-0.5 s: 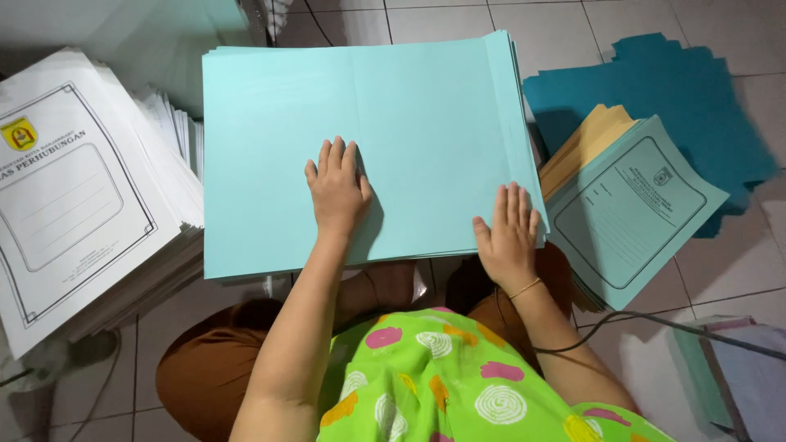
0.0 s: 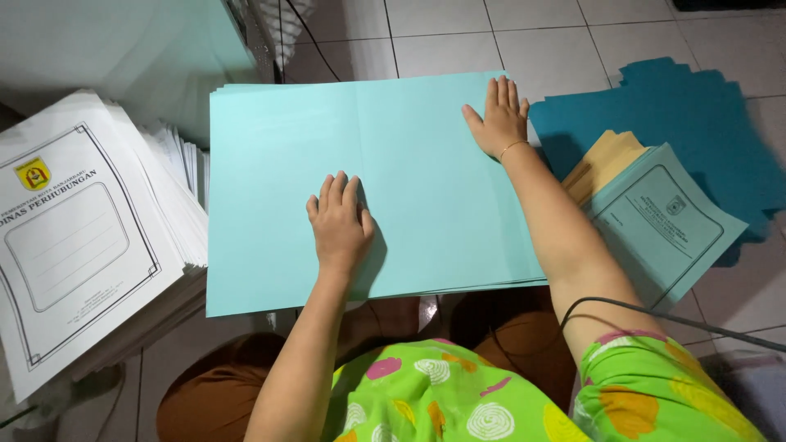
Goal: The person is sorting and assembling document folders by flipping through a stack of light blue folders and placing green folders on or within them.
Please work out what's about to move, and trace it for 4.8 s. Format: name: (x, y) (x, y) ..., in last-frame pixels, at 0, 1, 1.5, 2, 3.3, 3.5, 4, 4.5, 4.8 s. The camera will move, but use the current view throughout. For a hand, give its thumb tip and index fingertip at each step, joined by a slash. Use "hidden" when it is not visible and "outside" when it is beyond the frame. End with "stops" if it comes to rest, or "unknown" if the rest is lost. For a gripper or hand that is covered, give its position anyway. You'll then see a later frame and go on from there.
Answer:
left hand: (357, 211)/(355, 182) (360, 209)/(356, 179) (398, 236)/(388, 195) (395, 157)/(387, 118) (355, 264)/(325, 231) (278, 268)/(237, 246) (315, 265)/(277, 240) (398, 285)/(386, 234) (390, 144)/(370, 112)
right hand: (467, 105)/(493, 80) (464, 113)/(492, 90) (482, 223)/(515, 191) stops

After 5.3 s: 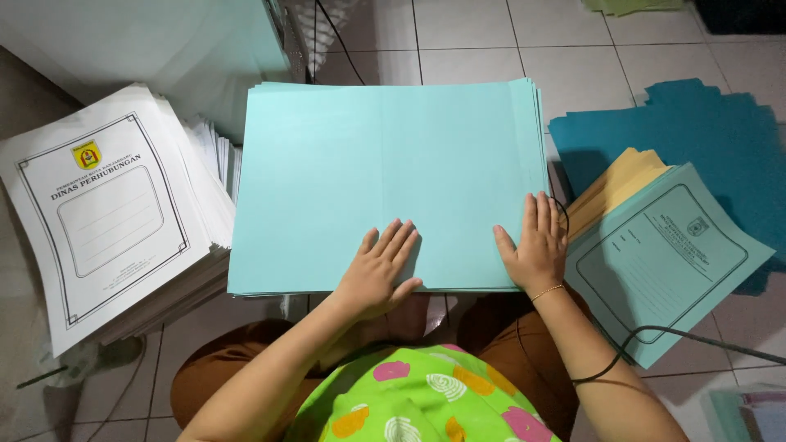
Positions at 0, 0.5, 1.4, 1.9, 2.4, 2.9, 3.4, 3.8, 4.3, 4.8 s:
left hand: (422, 283)/(416, 235) (421, 139)/(394, 109) (420, 275)/(388, 229) (318, 271)/(271, 239) (415, 161)/(397, 121) (423, 272)/(415, 221) (422, 120)/(387, 94) (409, 282)/(378, 234) (407, 281)/(370, 232) (327, 278)/(287, 237)

